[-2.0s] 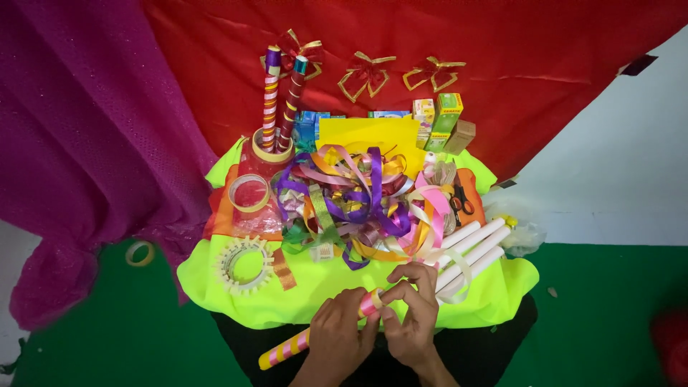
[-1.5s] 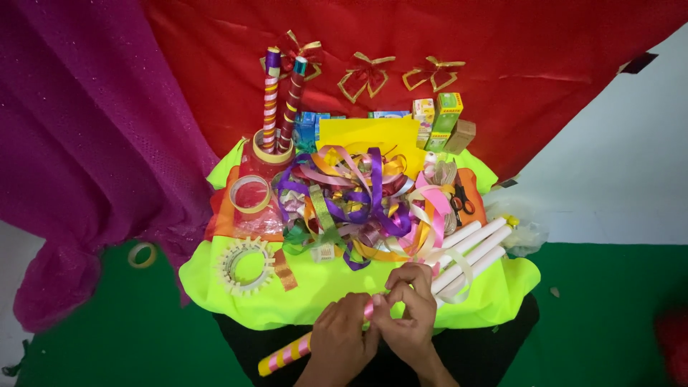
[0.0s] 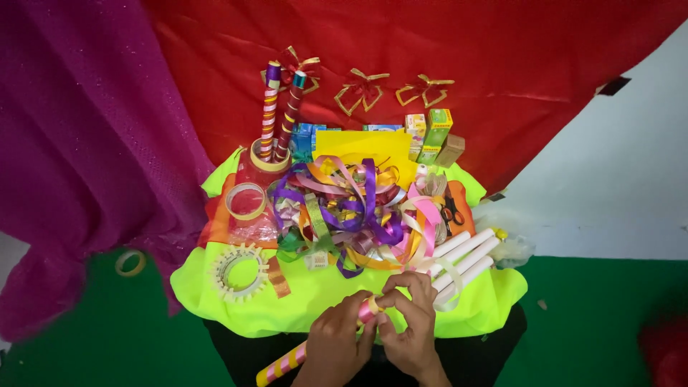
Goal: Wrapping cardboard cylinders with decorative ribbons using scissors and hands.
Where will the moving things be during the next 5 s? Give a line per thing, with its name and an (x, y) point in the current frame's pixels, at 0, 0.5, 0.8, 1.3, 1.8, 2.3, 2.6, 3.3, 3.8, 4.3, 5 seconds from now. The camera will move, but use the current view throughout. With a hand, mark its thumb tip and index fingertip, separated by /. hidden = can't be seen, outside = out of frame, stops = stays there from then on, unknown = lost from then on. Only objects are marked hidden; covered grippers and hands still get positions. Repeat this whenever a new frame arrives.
left hand: (373, 318)/(368, 294) (374, 324)/(370, 301) (376, 317)/(366, 303) (377, 325)/(372, 300) (376, 322)/(368, 306) (374, 325)/(368, 307) (376, 323)/(366, 308) (378, 323)/(370, 306) stops
right hand: (374, 318)/(376, 310) (372, 308)/(380, 316) (386, 307)/(379, 313) (375, 311)/(386, 318) (383, 316)/(381, 310) (376, 315)/(383, 315) (381, 316)/(382, 313) (382, 320)/(385, 314) (377, 309)/(387, 316) stops

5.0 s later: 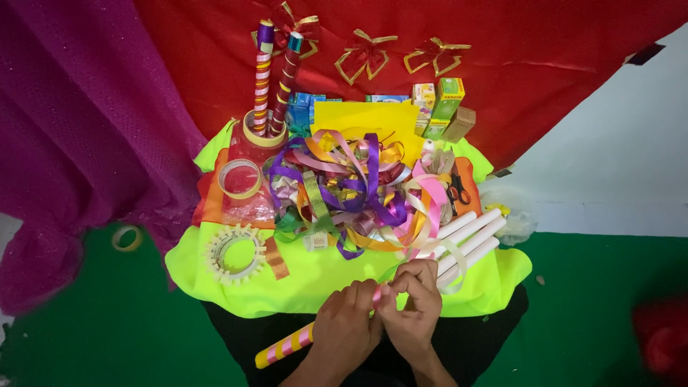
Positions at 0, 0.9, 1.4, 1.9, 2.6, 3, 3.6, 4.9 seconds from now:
yellow tube with pink spiral ribbon: (321, 328) (347, 334) (343, 334) (352, 313) (361, 306) (364, 307) (361, 305) (351, 329)
thin green ribbon piece: (388, 275) (368, 284) (382, 288) (401, 301) (423, 313) (423, 299) (413, 303) (410, 302)
left hand: (381, 311)/(376, 287) (355, 281)/(375, 291) (350, 281)/(367, 282) (363, 290)/(376, 282) (371, 296)/(374, 279) (374, 299)/(377, 281) (367, 284)/(374, 285) (357, 282)/(378, 293)
right hand: (380, 292)/(391, 301) (375, 293)/(371, 269) (384, 294)/(379, 280) (383, 307)/(388, 289) (377, 298)/(384, 287) (382, 299)/(386, 295) (376, 305)/(378, 302) (391, 304)/(389, 295)

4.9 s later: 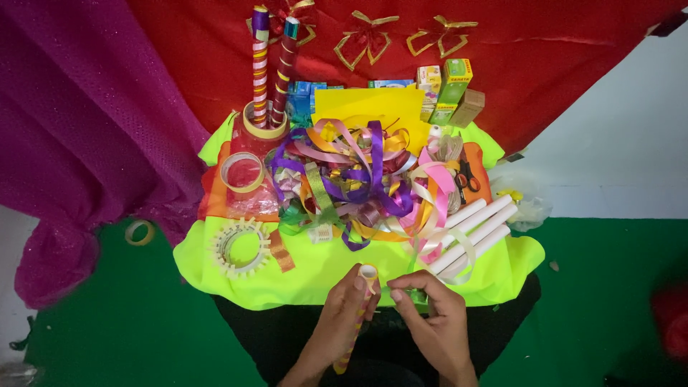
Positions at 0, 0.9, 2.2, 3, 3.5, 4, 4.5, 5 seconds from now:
yellow tube with pink spiral ribbon: (354, 322) (354, 321) (349, 329) (348, 340) (343, 342) (326, 310) (321, 304) (314, 307)
thin green ribbon piece: (415, 296) (404, 294) (397, 284) hidden hidden (406, 263) (411, 266) (410, 271)
left hand: (359, 275)/(381, 285) (370, 283)/(380, 290) (372, 287)/(381, 297) (370, 289)/(372, 322) (378, 287)/(382, 315) (386, 295)/(376, 288) (393, 298)/(380, 291) (396, 296)/(379, 286)
right hand: (395, 298)/(393, 288) (388, 292)/(385, 288) (376, 293)/(376, 278) (381, 302)/(378, 293) (385, 302)/(388, 294) (396, 297)/(398, 284) (401, 303)/(403, 296) (400, 295)/(406, 295)

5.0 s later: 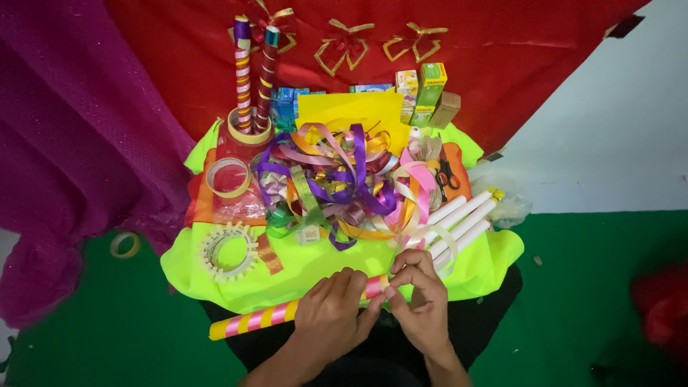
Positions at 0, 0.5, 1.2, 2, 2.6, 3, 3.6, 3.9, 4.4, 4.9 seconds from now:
thin green ribbon piece: (392, 269) hidden hidden hidden hidden (387, 305) hidden hidden hidden hidden

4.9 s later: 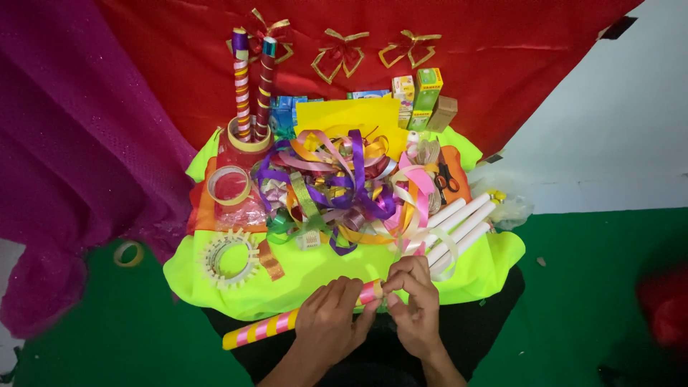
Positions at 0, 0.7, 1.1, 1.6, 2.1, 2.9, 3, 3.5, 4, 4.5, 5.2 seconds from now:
yellow tube with pink spiral ribbon: (304, 316) (307, 316) (303, 318) (301, 320) (302, 316) (302, 319) (306, 318) (327, 324) (329, 323) (331, 324) (342, 333)
thin green ribbon piece: hidden hidden (377, 307) (382, 308) (386, 294) (391, 271) (389, 272) (392, 272) (392, 272) (396, 299) (397, 312)
left hand: (376, 298)/(360, 289) (376, 299)/(364, 287) (367, 297)/(361, 290) (372, 301)/(359, 291) (371, 303)/(360, 289) (375, 303)/(364, 290) (372, 304)/(364, 287) (369, 299)/(375, 302) (374, 301)/(380, 306) (364, 291)/(368, 313) (367, 293)/(372, 308)
right hand: (385, 301)/(384, 296) (377, 293)/(383, 294) (377, 294)/(383, 299) (378, 295)/(384, 301) (375, 296)/(381, 301) (376, 294)/(382, 299) (379, 298)/(379, 296) (373, 307)/(379, 288) (376, 310)/(382, 299) (374, 313)/(379, 305) (367, 322)/(374, 310)

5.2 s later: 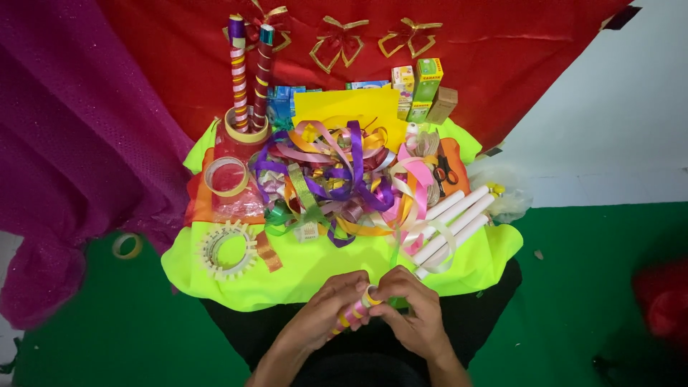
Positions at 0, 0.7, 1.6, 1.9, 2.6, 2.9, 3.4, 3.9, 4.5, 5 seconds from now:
yellow tube with pink spiral ribbon: (342, 322) (345, 329) (352, 315) (353, 314) (355, 308) (353, 306) (316, 315) (296, 320) (304, 329) (321, 317)
thin green ribbon piece: (398, 302) (404, 300) (408, 302) (408, 297) (402, 290) (401, 288) (398, 334) (396, 294) (365, 304) (374, 284)
small white tape backing strip: hidden hidden hidden hidden (375, 291) (376, 293) (370, 341) hidden hidden hidden
left hand: (367, 283)/(372, 298) (363, 285)/(378, 300) (366, 278)/(375, 292) (366, 283)/(376, 288) (366, 281)/(374, 286) (362, 280)/(371, 286) (317, 293)/(333, 296) (297, 287)/(317, 289) (296, 282)/(327, 287) (346, 303)/(352, 290)
right hand: (367, 312)/(374, 299) (375, 317)/(382, 288) (375, 299)/(381, 288) (375, 299)/(382, 293) (382, 295)/(383, 298) (385, 297)/(384, 297) (379, 347)/(378, 345) (354, 326)/(356, 313) (374, 314)/(352, 287) (381, 303)/(377, 293)

